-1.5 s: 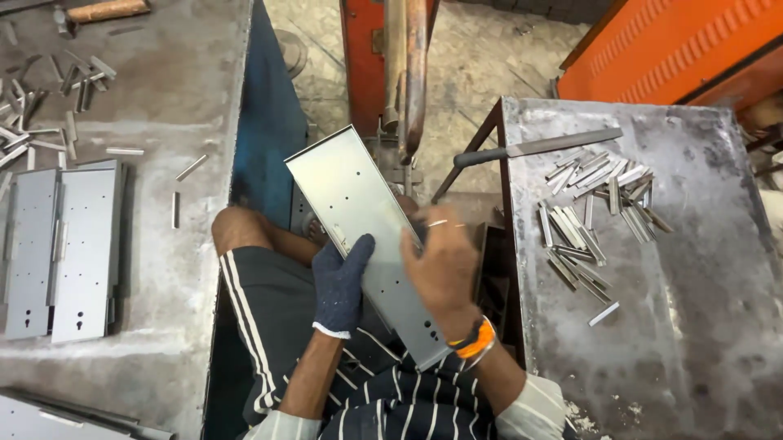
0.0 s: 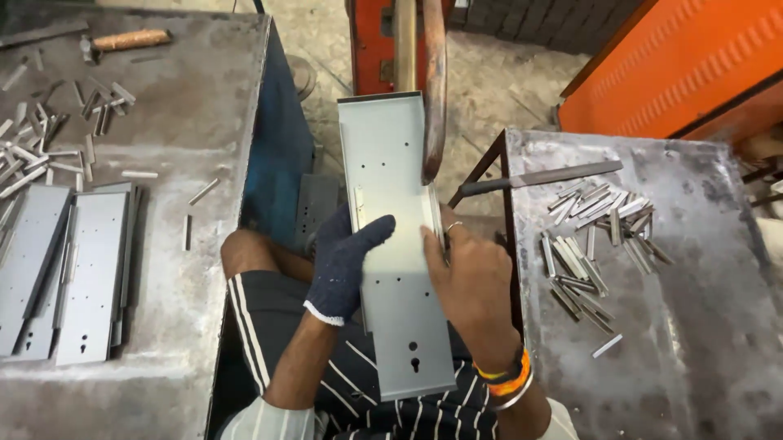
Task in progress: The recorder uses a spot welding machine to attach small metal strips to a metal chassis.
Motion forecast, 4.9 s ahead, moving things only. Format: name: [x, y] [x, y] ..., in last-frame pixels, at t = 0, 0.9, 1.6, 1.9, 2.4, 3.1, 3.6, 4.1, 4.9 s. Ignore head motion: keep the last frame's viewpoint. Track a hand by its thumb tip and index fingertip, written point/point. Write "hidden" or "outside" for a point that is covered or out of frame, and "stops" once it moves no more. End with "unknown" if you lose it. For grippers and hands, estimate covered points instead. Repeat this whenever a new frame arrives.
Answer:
gray perforated metal chassis: [394, 244] [393, 221] [150, 393] outside outside hidden hidden hidden hidden
gray perforated metal chassis: [92, 275] [92, 275] [92, 275] [92, 275] [94, 280] [181, 279] [180, 278] [174, 272] [304, 282]
small metal strip: hidden hidden [258, 374] [268, 352] [283, 328] [289, 325] [331, 300] [338, 286] [353, 245]
left hand: [388, 221]/[390, 205] [384, 200]/[382, 175] [128, 396]/[122, 401] [46, 436]/outside [149, 282]/[128, 286] [165, 281]/[138, 285] [159, 272]/[151, 288] [139, 272]/[136, 276] [301, 266]/[306, 262]
right hand: [431, 228]/[449, 247] [429, 246]/[441, 214] [264, 386]/[287, 382] [269, 362]/[299, 362] [285, 339]/[311, 340] [291, 334]/[316, 335] [331, 309]/[351, 310] [338, 293]/[358, 304] [337, 240]/[330, 250]

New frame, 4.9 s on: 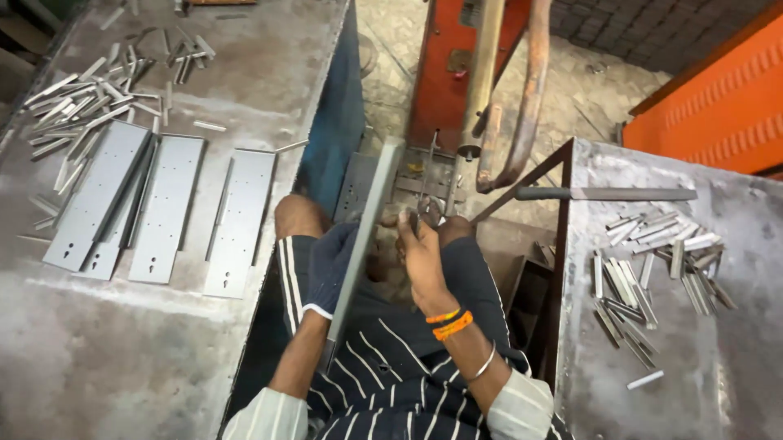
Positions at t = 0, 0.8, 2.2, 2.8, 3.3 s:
gray perforated metal chassis: [361, 251] [387, 252] [399, 233] [437, 264] [456, 268]
small metal strip: hidden hidden hidden [622, 316] [482, 275]
left hand: [358, 235]/[363, 232] [364, 228]/[358, 241] [391, 215]/[395, 216] [430, 243]/[434, 239] [459, 268]/[461, 261]
right hand: [397, 216]/[388, 225] [414, 223]/[395, 221] [485, 231]/[482, 244] [616, 319]/[631, 323] [475, 279]/[486, 271]

